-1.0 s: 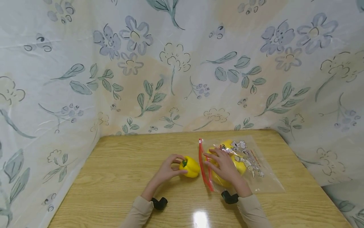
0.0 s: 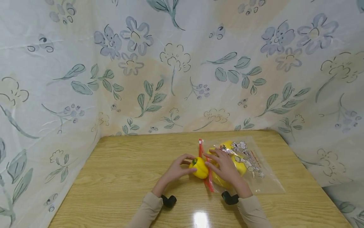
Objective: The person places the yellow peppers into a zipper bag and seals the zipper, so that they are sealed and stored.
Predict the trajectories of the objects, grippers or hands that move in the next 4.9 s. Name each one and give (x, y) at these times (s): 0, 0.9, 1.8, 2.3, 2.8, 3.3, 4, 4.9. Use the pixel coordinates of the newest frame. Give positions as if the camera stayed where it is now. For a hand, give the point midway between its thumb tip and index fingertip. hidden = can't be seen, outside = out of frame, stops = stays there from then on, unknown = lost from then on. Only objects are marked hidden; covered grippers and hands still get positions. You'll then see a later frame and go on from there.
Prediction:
yellow bell pepper: (199, 168) (202, 168) (204, 166) (204, 165) (206, 165) (207, 164) (210, 162) (212, 160)
left hand: (197, 165) (199, 163) (201, 161) (199, 160) (200, 162) (201, 162) (204, 160) (199, 154)

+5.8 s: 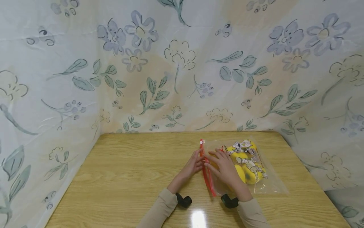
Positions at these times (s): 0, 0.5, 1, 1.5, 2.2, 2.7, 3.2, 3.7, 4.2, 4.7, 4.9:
left hand: (202, 151) (203, 153) (202, 151) (205, 148) (205, 147) (205, 147) (206, 147) (205, 144) stops
right hand: (206, 160) (206, 161) (205, 164) (206, 176) (209, 194) (214, 194) (214, 194) (216, 195) (217, 196) (215, 196) (213, 193)

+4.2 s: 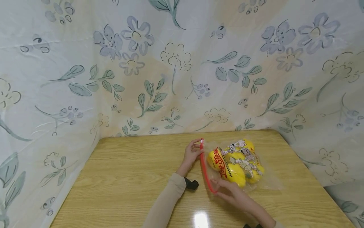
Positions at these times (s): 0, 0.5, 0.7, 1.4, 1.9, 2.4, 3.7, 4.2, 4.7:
right hand: (217, 196) (215, 195) (213, 192) (211, 191) (207, 180) (204, 167) (201, 143) stops

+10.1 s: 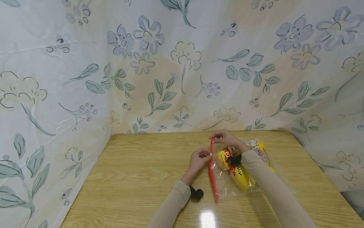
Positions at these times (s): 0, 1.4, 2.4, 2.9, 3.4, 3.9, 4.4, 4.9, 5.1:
left hand: (212, 155) (214, 166) (215, 175) (215, 179) (216, 180) (216, 182) (216, 185) (217, 190) (217, 191)

